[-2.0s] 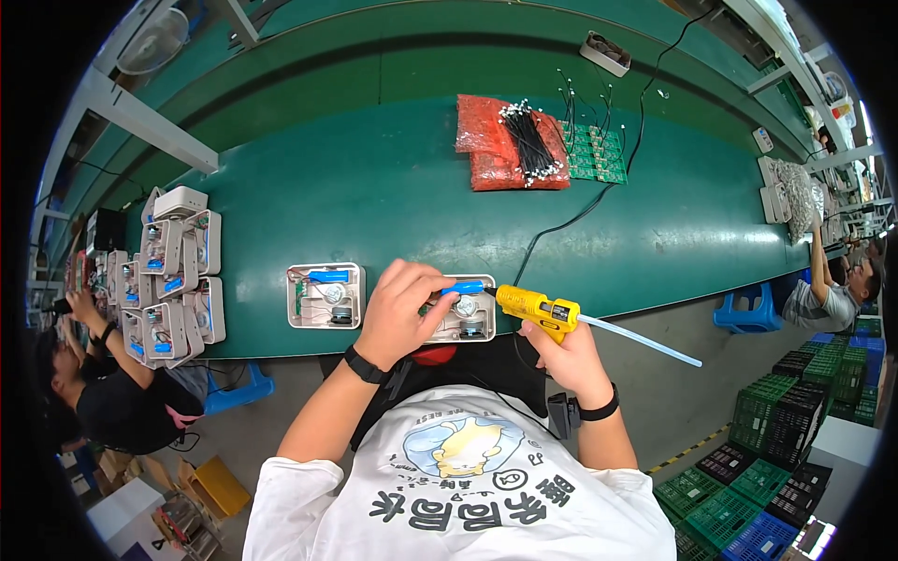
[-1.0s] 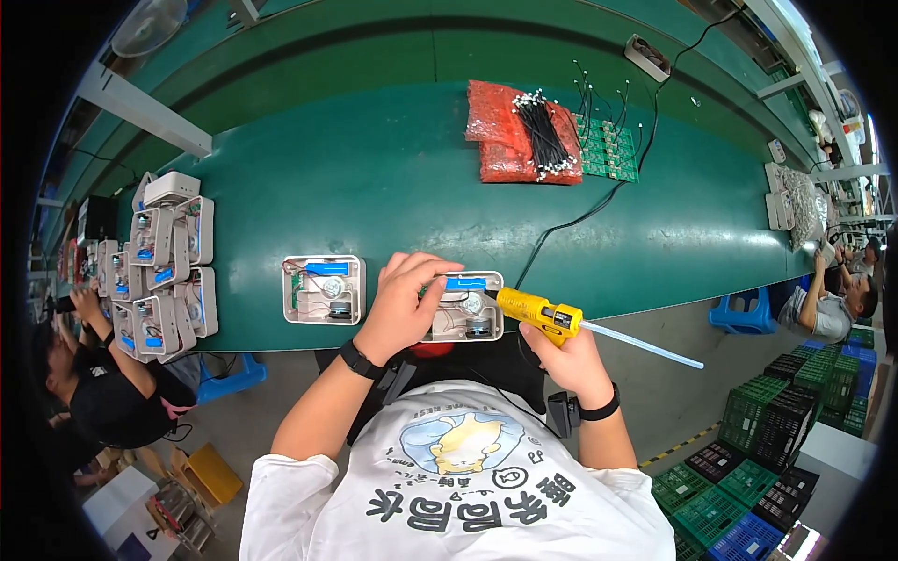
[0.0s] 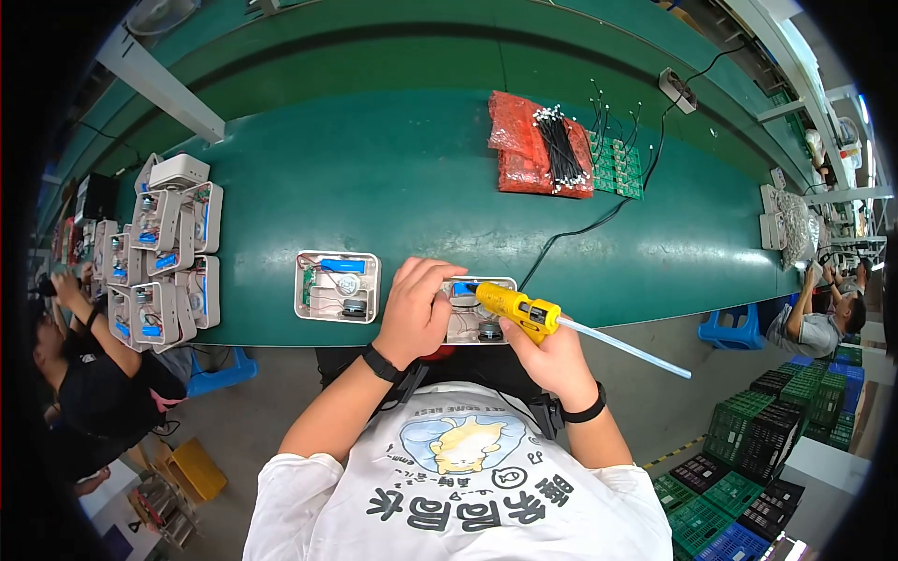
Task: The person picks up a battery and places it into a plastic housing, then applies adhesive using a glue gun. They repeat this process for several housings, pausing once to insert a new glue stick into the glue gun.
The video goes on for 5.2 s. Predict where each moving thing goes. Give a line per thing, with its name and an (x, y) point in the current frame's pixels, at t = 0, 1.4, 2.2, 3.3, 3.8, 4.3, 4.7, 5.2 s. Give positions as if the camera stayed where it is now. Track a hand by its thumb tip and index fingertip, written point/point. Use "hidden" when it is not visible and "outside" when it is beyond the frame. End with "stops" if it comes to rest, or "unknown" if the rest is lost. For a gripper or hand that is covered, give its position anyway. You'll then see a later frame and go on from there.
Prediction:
yellow hot glue gun: (519, 309) (575, 287) (488, 307) (475, 295) (483, 297) (472, 290) (477, 298) (478, 306)
white plastic housing: (474, 311) (377, 49) stops
white plastic housing: (337, 286) (386, 310) stops
blue cylindrical battery: (342, 265) (342, 265) (333, 281) (355, 291) (370, 296) (374, 291) (383, 289) (375, 291)
left hand: (438, 296)/(461, 270) (375, 301)/(367, 289) (371, 288)/(361, 279) (371, 291)/(370, 278) (381, 299)/(375, 288) (376, 289)/(371, 274) (377, 289)/(382, 272) (374, 290)/(380, 273)
right hand: (502, 324)/(503, 312) (569, 295)/(558, 297) (481, 322)/(474, 312) (462, 315)/(462, 295) (467, 316)/(467, 300) (460, 308)/(460, 295) (463, 316)/(467, 302) (466, 325)/(468, 308)

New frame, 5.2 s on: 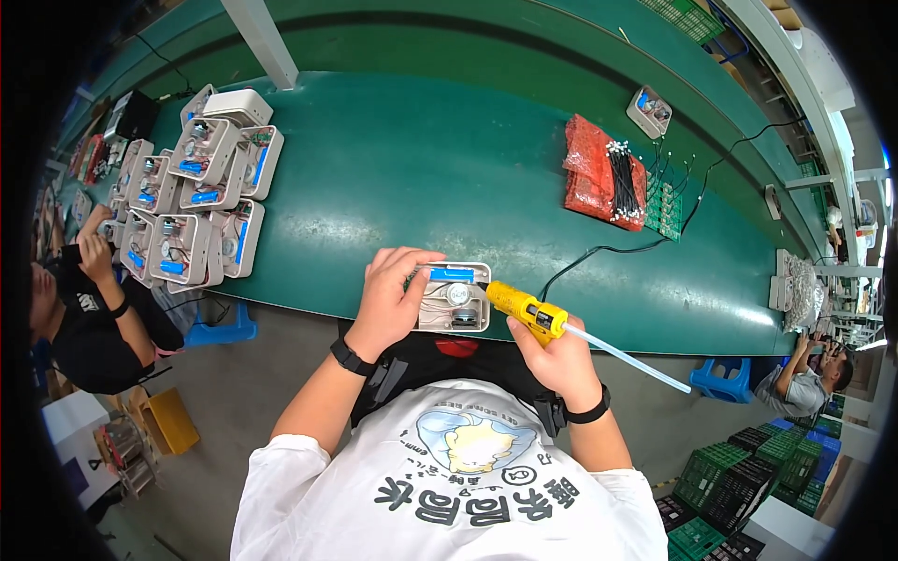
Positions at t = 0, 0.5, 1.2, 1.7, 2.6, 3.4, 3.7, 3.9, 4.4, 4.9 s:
yellow hot glue gun: (528, 310) (481, 300) (485, 289) (497, 298) (512, 280) (569, 277) (568, 274) (572, 274) (578, 282) (576, 285)
white plastic housing: (452, 296) (449, 298) (445, 299) (445, 304) (426, 300) (610, 47) stops
white plastic housing: hidden hidden hidden (147, 186) (147, 186) (147, 186) (148, 183) (201, 202) (443, 301) (470, 306)
white plastic housing: hidden hidden hidden hidden hidden (132, 177) (129, 178) (166, 174) (443, 215) (434, 217)
left hand: (429, 275)/(439, 259) (411, 290)/(441, 260) (410, 288)/(433, 258) (402, 286)/(420, 257) (391, 276)/(406, 247) (137, 193)/(106, 194) (142, 193)/(110, 189) (194, 201)/(157, 141) (433, 250)/(441, 214) (438, 263)/(433, 261)
right hand: (514, 325)/(516, 310) (473, 317)/(471, 303) (476, 309)/(476, 295) (486, 316)/(483, 302) (501, 298)/(498, 283) (563, 286)/(554, 280) (564, 285)/(553, 282) (567, 284)/(555, 283) (570, 291)/(555, 287) (567, 296)/(553, 293)

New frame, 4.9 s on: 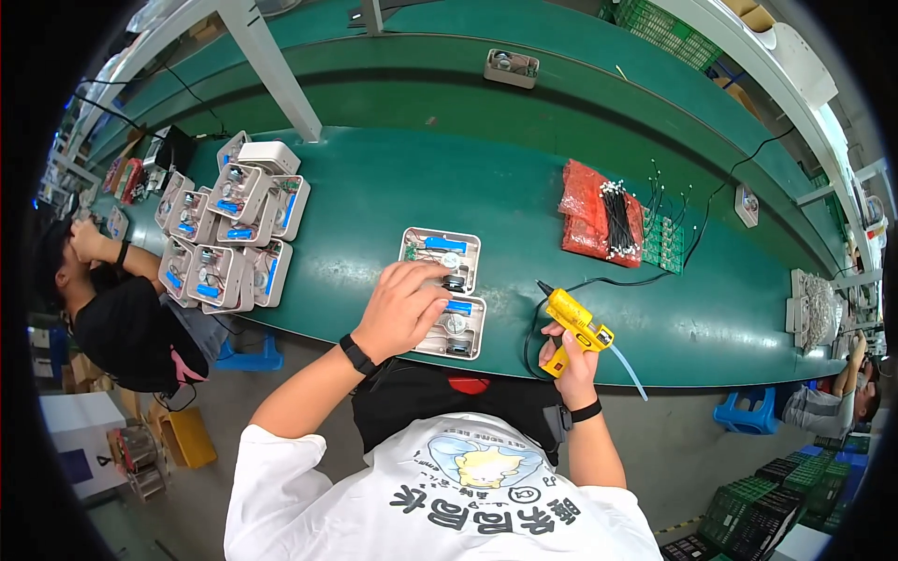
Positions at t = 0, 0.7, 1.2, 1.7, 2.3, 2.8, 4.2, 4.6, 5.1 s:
yellow hot glue gun: (575, 321) (574, 320) (568, 319) (534, 352) (494, 345) (535, 351) (537, 354) (535, 357) (504, 354)
blue cylindrical battery: (456, 306) (450, 305) (453, 307) (429, 316) (427, 307) (455, 313) (468, 326) (466, 325) (460, 327)
left hand: (442, 302)/(438, 300) (432, 312)/(424, 306) (438, 318)/(436, 309) (433, 324)/(426, 310) (427, 325)/(415, 307) (444, 322)/(444, 307) (450, 322)/(451, 312) (448, 325)/(451, 315) (434, 338)/(453, 311)
right hand: (566, 332)/(554, 330) (565, 332)/(553, 329) (559, 335)/(549, 330) (523, 367)/(513, 354) (486, 362)/(485, 349) (520, 366)/(525, 354) (521, 369)/(525, 356) (519, 371)/(523, 360) (492, 370)/(488, 365)

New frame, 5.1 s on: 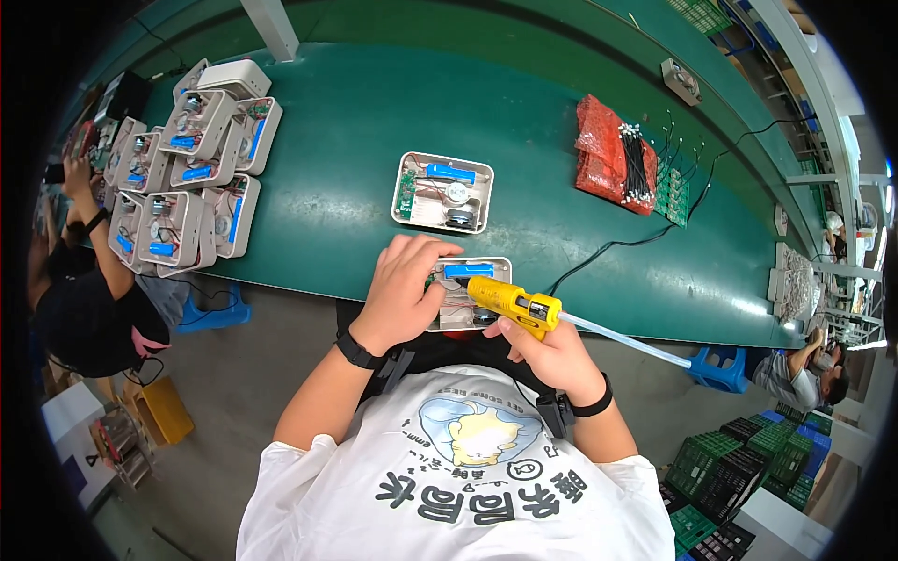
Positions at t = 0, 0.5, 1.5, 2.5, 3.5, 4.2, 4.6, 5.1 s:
yellow hot glue gun: (514, 302) (510, 297) (509, 296) (556, 283) (596, 274) (593, 275) (574, 285) (504, 267)
white plastic housing: (470, 293) (461, 293) (447, 287) (443, 303) (627, 22) stops
blue cylindrical battery: (450, 173) (450, 173) (450, 173) (450, 173) (450, 173) (476, 254) (481, 239) (441, 225)
left hand: (433, 283)/(455, 252) (436, 283)/(453, 256) (436, 284)/(455, 258) (418, 282)/(438, 258) (436, 220)/(432, 137) (462, 255)/(458, 245) (466, 252)/(467, 239) (434, 245)/(426, 223)
right hand: (502, 320)/(494, 313) (496, 316)/(492, 314) (495, 316)/(496, 302) (541, 300)/(530, 290) (589, 285)/(575, 284) (584, 287)/(569, 286) (566, 295)/(550, 286) (496, 288)/(490, 289)

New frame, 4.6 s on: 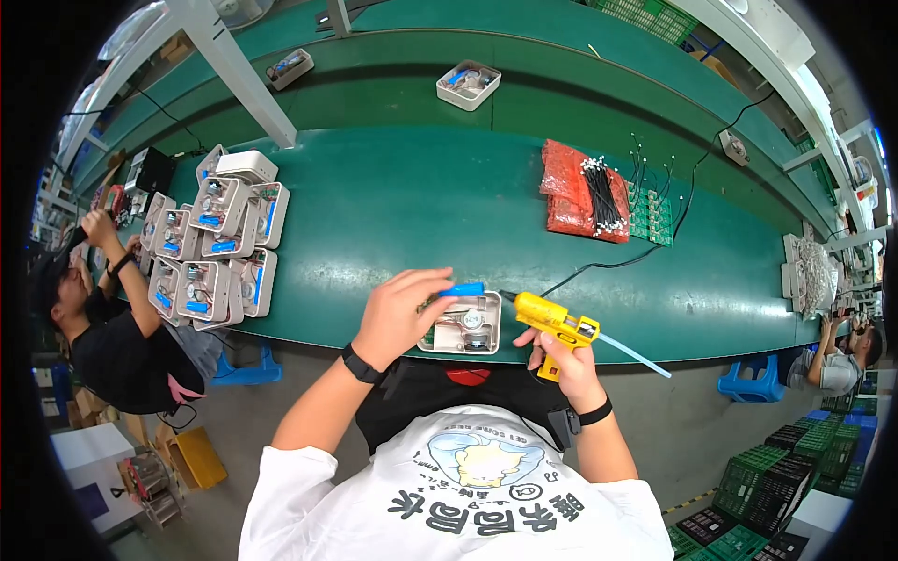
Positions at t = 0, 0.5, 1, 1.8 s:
yellow hot glue gun: (556, 321) (489, 312) (535, 320) (533, 323)
blue cylindrical battery: (462, 290) (428, 282) (458, 299) (462, 298)
left hand: (452, 303)/(451, 291) (425, 300)/(416, 281) (444, 300)/(445, 288) (448, 299)/(443, 293)
right hand: (548, 331)/(533, 325) (482, 333)/(481, 334) (521, 333)/(516, 333) (520, 337)/(517, 330)

